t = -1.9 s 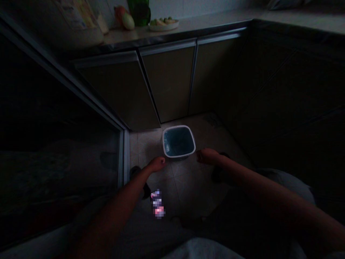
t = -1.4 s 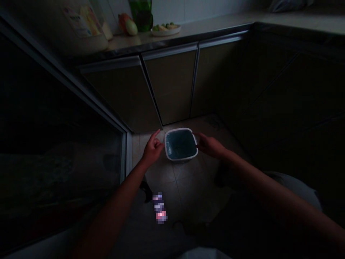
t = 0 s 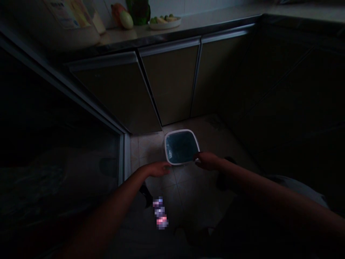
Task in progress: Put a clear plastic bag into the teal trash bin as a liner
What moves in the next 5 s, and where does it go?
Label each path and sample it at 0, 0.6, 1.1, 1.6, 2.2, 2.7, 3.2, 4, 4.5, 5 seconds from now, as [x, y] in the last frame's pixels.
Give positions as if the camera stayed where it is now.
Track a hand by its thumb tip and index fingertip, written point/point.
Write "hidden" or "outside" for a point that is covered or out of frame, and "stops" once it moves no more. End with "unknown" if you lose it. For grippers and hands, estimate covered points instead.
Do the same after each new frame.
white hinged bin rim: [182, 147] [182, 147] [180, 142] [177, 118] stops
clear plastic bag: [181, 148] [181, 148] [181, 148] [181, 148] [181, 148] [181, 148] [181, 148] [184, 161] [203, 223] [197, 233]
left hand: [170, 172]/[172, 167] [169, 180]/[171, 170] [169, 175]/[173, 164] [167, 176]/[171, 164] [164, 155]/[165, 154] [164, 151]/[167, 154] [160, 147]/[160, 151] [151, 145]/[151, 153] [113, 214]/[125, 201] [138, 177]/[143, 169]
right hand: [197, 164]/[193, 161] [192, 166]/[190, 165] [191, 153]/[190, 155] [192, 121]/[190, 110] [194, 121]/[193, 110] [200, 141]/[200, 142] [197, 137]/[199, 143] [212, 139]/[215, 150] [303, 238]/[286, 235] [251, 177]/[253, 189]

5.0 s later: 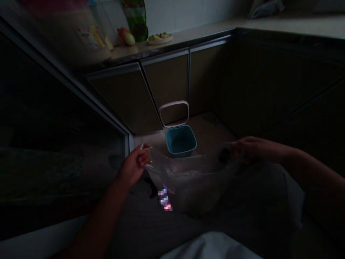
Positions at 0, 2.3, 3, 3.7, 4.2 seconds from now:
white hinged bin rim: [174, 114] [174, 117] [181, 138] stops
clear plastic bag: [190, 178] [183, 165] stops
left hand: [146, 151]/[149, 147] [165, 150]/[163, 148] [180, 156]/[175, 162] [183, 151]/[175, 157] [147, 116]/[152, 132]
right hand: [229, 143]/[233, 156] [189, 113]/[189, 109] [199, 156]/[204, 159] [193, 153]/[198, 155] [232, 110]/[212, 129]

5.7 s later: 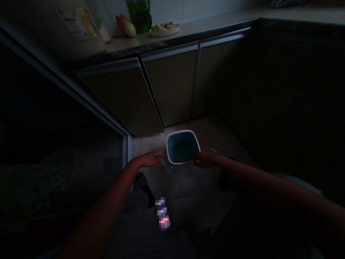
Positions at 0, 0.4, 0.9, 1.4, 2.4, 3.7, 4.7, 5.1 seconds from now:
white hinged bin rim: [183, 147] [184, 147] [183, 142] [178, 122] [177, 118] stops
clear plastic bag: [186, 178] [186, 178] [186, 178] [186, 178] [187, 179] [198, 233] [192, 153] [185, 146]
left hand: [163, 160]/[164, 158] [163, 161]/[164, 157] [165, 159]/[163, 161] [167, 162]/[164, 165] [166, 158]/[163, 152] [174, 253]/[173, 240] [134, 157]/[134, 125] [141, 162]/[140, 133]
right hand: [197, 164]/[195, 164] [196, 165]/[194, 168] [192, 154]/[193, 156] [190, 119]/[186, 116] [208, 157]/[211, 154] [243, 248]/[252, 237] [235, 131]/[229, 110] [225, 142]/[223, 119]

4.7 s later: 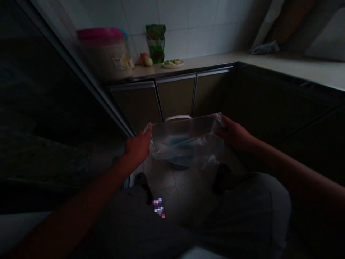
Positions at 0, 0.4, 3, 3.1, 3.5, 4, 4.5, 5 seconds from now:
clear plastic bag: [186, 142] [183, 140] [180, 148] stops
left hand: [147, 145]/[150, 124] [151, 151]/[152, 131] [164, 152]/[168, 142] [164, 154]/[167, 144] [160, 155]/[160, 147] [168, 162]/[171, 158] [169, 161]/[170, 159] [167, 162]/[169, 163]
right hand: [215, 132]/[212, 119] [210, 141]/[210, 126] unknown

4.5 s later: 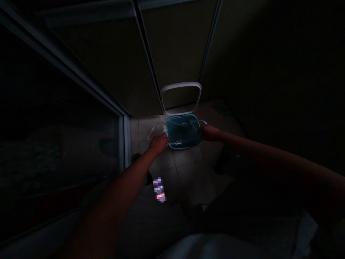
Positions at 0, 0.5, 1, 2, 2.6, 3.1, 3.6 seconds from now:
white hinged bin rim: [181, 99] [181, 99] [181, 99] [181, 99] [181, 99] [181, 99] [182, 117]
left hand: [167, 145]/[169, 143] [165, 147]/[168, 147] [166, 150]/[169, 150] [163, 125]/[163, 126] [165, 120]/[165, 123] [161, 113]/[162, 114] [164, 116]/[165, 117]
right hand: [202, 137]/[198, 135] [209, 142]/[208, 143] [207, 145]/[206, 146] [198, 123]/[199, 123] [196, 120]/[197, 122] [199, 117]/[198, 118] unknown

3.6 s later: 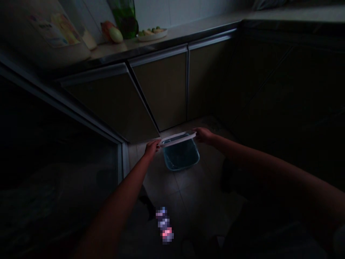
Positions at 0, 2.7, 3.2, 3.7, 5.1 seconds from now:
white hinged bin rim: [177, 138] [181, 151] stops
left hand: [160, 140]/[161, 141] [172, 171]/[164, 155] [172, 171]/[165, 152] [172, 167]/[170, 157] [159, 141]/[139, 121]

